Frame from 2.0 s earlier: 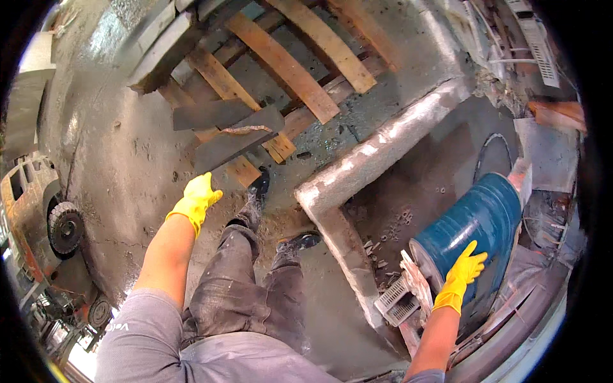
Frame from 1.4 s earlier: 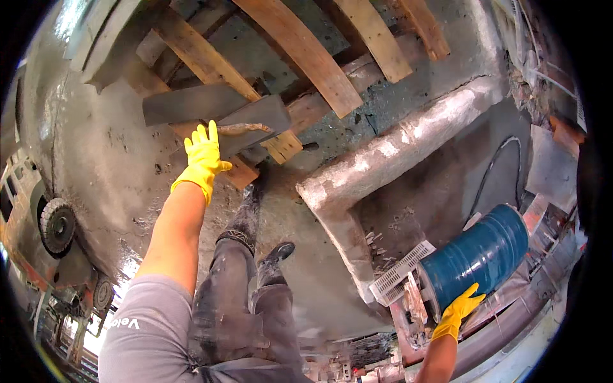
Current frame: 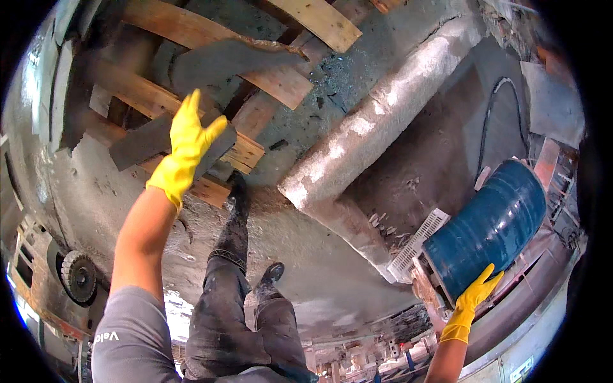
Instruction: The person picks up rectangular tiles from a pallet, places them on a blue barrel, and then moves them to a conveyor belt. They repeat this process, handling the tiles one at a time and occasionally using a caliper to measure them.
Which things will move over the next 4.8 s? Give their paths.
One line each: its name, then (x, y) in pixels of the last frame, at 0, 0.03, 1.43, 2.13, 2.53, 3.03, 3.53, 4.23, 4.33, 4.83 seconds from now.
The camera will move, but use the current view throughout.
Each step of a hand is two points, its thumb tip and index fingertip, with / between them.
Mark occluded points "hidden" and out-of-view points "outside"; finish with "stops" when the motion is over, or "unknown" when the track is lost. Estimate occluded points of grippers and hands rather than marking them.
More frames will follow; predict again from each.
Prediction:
long dark rectangular stone tile: (209, 146) (209, 146) outside (421, 359) (431, 351) (477, 360) (520, 309) (516, 255) (513, 254) (506, 254)
right hand: (492, 266)/(502, 270) (492, 265)/(502, 269) (428, 317)/(447, 301) (422, 364)/(426, 353) (420, 370)/(429, 358) (446, 332)/(455, 322) (440, 295)/(434, 283) (447, 298)/(432, 299) stops

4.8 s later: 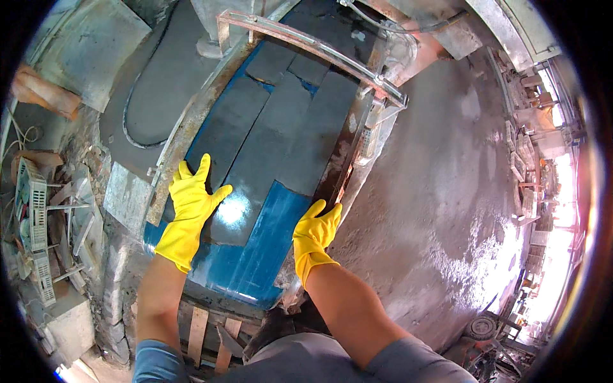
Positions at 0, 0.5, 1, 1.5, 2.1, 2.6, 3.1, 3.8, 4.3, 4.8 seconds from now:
long dark rectangular stone tile: (224, 132) (223, 140) (224, 142) (214, 146) stops
left hand: (227, 189)/(206, 154) (234, 174)/(217, 151) (255, 179)/(244, 155) (241, 227)/(218, 206) (244, 234)/(215, 228) (242, 235)/(216, 227) (248, 244)/(225, 238) (373, 355)/(372, 358) (313, 357)/(309, 358) (282, 359)/(274, 360)
right hand: (323, 201)/(342, 204) (327, 200)/(344, 203) (321, 200)/(341, 204) (323, 199)/(341, 203) (306, 191)/(329, 185) (311, 199)/(336, 201) (312, 213)/(315, 197) (317, 190)/(311, 179) (231, 276)/(216, 253) (234, 254)/(213, 243)

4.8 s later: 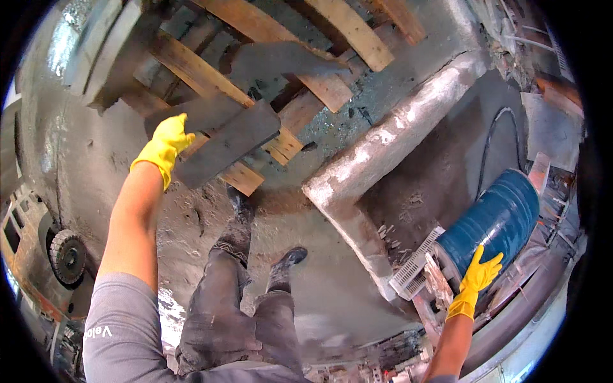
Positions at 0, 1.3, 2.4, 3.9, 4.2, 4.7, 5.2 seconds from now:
dark stone tile with pointed end: (196, 114) (222, 176) (447, 323) (470, 275) (476, 281) (466, 272) (478, 299)
left hand: (189, 137)/(184, 115) (203, 187)/(202, 177) (397, 366)/(419, 357) (484, 257)/(488, 236) (475, 281)/(497, 270) (464, 270)/(485, 264) (478, 296)/(486, 297)
right hand: (482, 248)/(503, 253) (476, 241)/(497, 249) (456, 326)/(447, 312) (459, 292)/(449, 302) stops

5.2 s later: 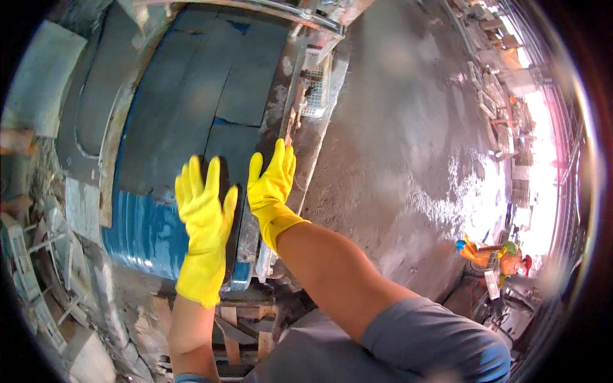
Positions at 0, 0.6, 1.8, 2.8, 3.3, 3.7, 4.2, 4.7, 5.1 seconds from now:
left hand: (230, 188)/(216, 160) (261, 141)/(244, 110) (256, 135)/(216, 107) (312, 134)/(276, 107) (424, 131)/(411, 107) (456, 148)/(450, 135) (461, 134)/(456, 126) (437, 66)/(429, 62) (423, 3)/outside
right hand: (258, 157)/(283, 140) (258, 157)/(275, 144) (252, 169)/(266, 140) (366, 311)/(360, 314) (457, 195)/(454, 194) (385, 263)/(376, 268) (456, 173)/(451, 177) (440, 156)/(437, 159) (439, 94)/(436, 94)

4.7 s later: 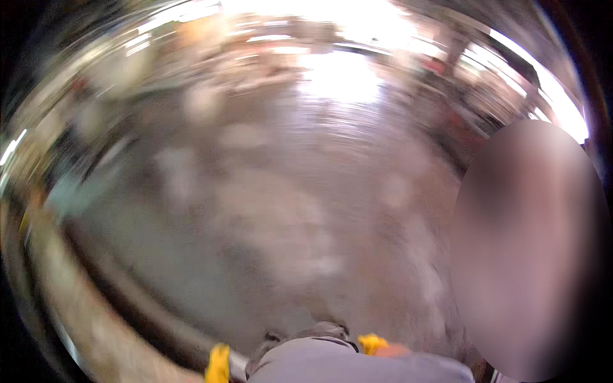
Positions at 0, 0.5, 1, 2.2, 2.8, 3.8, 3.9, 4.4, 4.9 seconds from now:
left hand: (231, 323)/(222, 317) (131, 317)/(123, 316) (87, 347)/(80, 354) (78, 329)/(80, 339) (79, 329)/(81, 339) (76, 328)/(78, 338) (76, 328)/(77, 338) (74, 331)/(75, 342) (81, 339)/(77, 348)
right hand: (353, 314)/(353, 307) (261, 278)/(258, 273) (210, 240)/(206, 241) (49, 287)/(49, 287) (52, 291)/(53, 285) (50, 292)/(52, 292) (52, 293)/(53, 294) (77, 293)/(71, 297) (139, 211)/(137, 213)

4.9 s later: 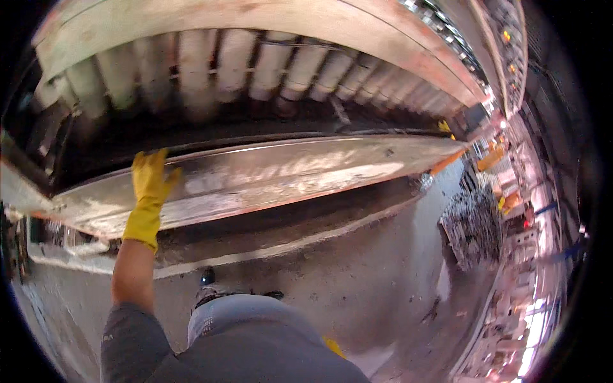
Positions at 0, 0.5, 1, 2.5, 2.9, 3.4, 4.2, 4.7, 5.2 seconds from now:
left hand: (174, 170)/(163, 150) (237, 143)/(220, 132) (359, 144)/(362, 125) (416, 139)/(423, 128) (407, 155)/(403, 148) (461, 171)/(457, 166) (448, 115)/(447, 110) (440, 117)/(437, 111) (442, 118)/(440, 112)
right hand: (319, 343)/(323, 335) (325, 345)/(328, 338) (355, 319)/(355, 316) (445, 237)/(443, 237) (440, 244)/(439, 244) (467, 201)/(465, 202) (466, 173)/(464, 175) (454, 127)/(452, 120) (448, 122)/(445, 114)

